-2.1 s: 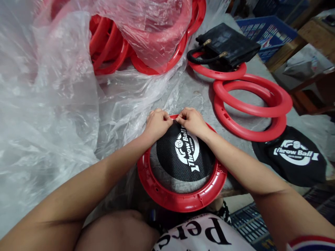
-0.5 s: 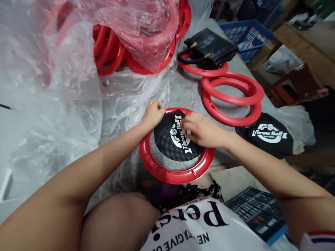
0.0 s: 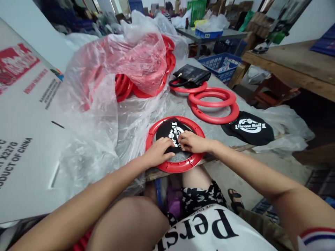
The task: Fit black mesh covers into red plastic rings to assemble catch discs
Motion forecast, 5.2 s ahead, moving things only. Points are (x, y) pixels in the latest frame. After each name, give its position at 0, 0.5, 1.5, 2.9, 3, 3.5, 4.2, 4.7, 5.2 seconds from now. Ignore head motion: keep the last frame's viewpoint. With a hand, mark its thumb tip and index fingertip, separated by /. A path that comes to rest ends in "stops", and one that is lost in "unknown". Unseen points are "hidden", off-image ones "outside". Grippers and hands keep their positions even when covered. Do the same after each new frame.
red plastic ring: (175, 144) (177, 147) (177, 143) (177, 143) (177, 143) (177, 144) (179, 157) (181, 157) (181, 155)
black mesh cover with white logo: (174, 136) (176, 138) (178, 141) (179, 140) (179, 140) (180, 141) (179, 149) (180, 150) (180, 146)
left hand: (175, 154)/(176, 149) (176, 149)/(176, 151) (182, 162)/(182, 165) (182, 163)/(181, 167) (182, 164)/(182, 166) (180, 160)/(181, 161) (175, 174)/(178, 168) (174, 139)/(175, 127) (180, 132)/(178, 130)
right hand: (182, 148)/(182, 149) (183, 149)/(181, 144) (190, 160)/(191, 163) (190, 160)/(191, 163) (189, 160)/(190, 163) (194, 140)/(194, 139) (187, 132)/(185, 132) (185, 133)/(184, 135) (184, 131)/(180, 122)

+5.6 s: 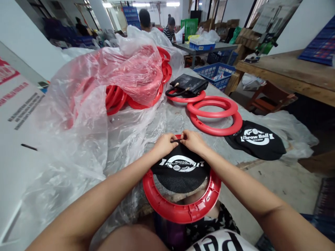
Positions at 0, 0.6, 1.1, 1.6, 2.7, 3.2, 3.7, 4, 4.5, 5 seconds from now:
red plastic ring: (182, 179) (182, 179) (182, 179) (182, 179) (182, 173) (180, 172) (178, 171) (176, 178) (177, 173) (177, 174)
black mesh cover with white logo: (180, 167) (180, 166) (180, 166) (181, 166) (179, 162) (177, 160) (175, 158) (174, 163) stops
left hand: (177, 144)/(177, 142) (174, 138)/(174, 140) (174, 138)/(175, 140) (174, 138)/(175, 140) (169, 136)/(168, 138) unknown
right hand: (181, 140)/(181, 140) (182, 138)/(181, 138) (183, 138)/(181, 137) (183, 137)/(182, 137) (180, 132)/(177, 130) unknown

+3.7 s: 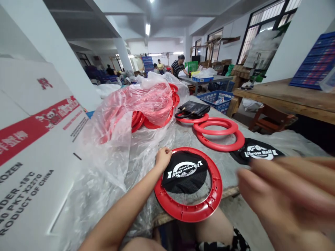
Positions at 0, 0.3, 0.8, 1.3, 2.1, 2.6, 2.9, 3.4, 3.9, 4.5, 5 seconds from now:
red plastic ring: (188, 184) (188, 183) (188, 183) (188, 183) (187, 180) (187, 179) (187, 183) (187, 183) (189, 183) (190, 181) (186, 174)
left hand: (169, 152)/(170, 151) (187, 182)/(192, 179) (197, 219)/(196, 205) (194, 214)/(193, 202) (189, 193)/(190, 192) (193, 190)/(191, 189) (193, 192)/(190, 190) (192, 195)/(189, 189) (193, 185)/(192, 188) (190, 190)/(192, 191) (188, 188)/(191, 190)
right hand: (230, 176)/(214, 177) (217, 180)/(226, 187) unknown

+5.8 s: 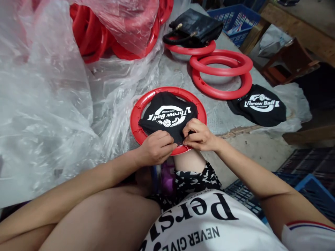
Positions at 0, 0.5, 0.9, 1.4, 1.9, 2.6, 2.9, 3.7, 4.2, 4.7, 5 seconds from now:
red plastic ring: (169, 121) (168, 121) (168, 121) (169, 121) (169, 121) (169, 121) (169, 120) (179, 148) (176, 156) (173, 156) (174, 160)
black mesh cover with white logo: (169, 116) (168, 116) (168, 116) (169, 116) (169, 116) (169, 116) (169, 115) (179, 142) (176, 148) (174, 148) (174, 151)
left hand: (173, 149)/(177, 148) (174, 149)/(177, 150) (174, 149)/(173, 150) (174, 152)/(174, 154) (173, 154)/(175, 157) (171, 150)/(175, 151) (166, 131)/(171, 127) (155, 111)/(152, 115) (168, 121)/(167, 118) (166, 122)/(166, 122) (167, 122)/(168, 120)
right hand: (183, 143)/(187, 145) (183, 144)/(187, 145) (184, 145)/(186, 146) (184, 143)/(186, 146) (184, 143)/(186, 145) (187, 139)/(187, 140) (186, 136)/(184, 134) (193, 119)/(187, 107) (186, 123)/(179, 112) (186, 124)/(180, 114) (189, 126)/(183, 117)

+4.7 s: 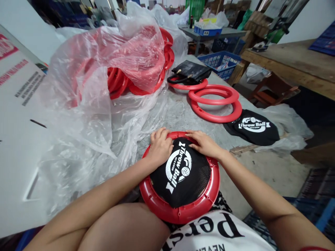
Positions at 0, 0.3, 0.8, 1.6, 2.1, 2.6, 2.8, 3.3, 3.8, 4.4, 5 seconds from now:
left hand: (171, 144)/(171, 144) (172, 144)/(173, 142) (176, 142)/(175, 141) (174, 138)/(173, 140) (173, 138)/(172, 139) (173, 137)/(172, 138) (174, 139)/(173, 139) (172, 144)/(171, 142) (169, 138)/(169, 140) stops
right hand: (190, 145)/(184, 136) (192, 147)/(186, 139) (192, 147)/(187, 139) (181, 138)/(180, 139) (181, 136)/(182, 139) (181, 135)/(181, 138) (181, 135)/(181, 138) (181, 137)/(179, 137) (175, 137)/(173, 138) stops

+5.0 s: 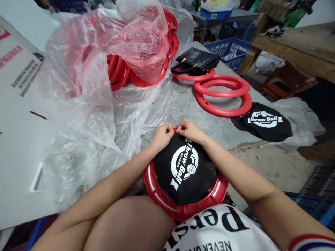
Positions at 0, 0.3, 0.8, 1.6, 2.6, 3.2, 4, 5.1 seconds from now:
left hand: (171, 132)/(172, 134) (172, 132)/(172, 134) (171, 132)/(172, 135) (168, 138)/(168, 139) (165, 137)/(167, 139) (165, 137)/(167, 139) (164, 136)/(165, 138) (174, 132)/(178, 131)
right hand: (178, 131)/(180, 133) (178, 131)/(180, 133) (178, 132)/(180, 133) (173, 135)/(171, 135) (172, 134)/(174, 136) (172, 133)/(174, 136) (172, 132)/(172, 135) (199, 133)/(198, 129)

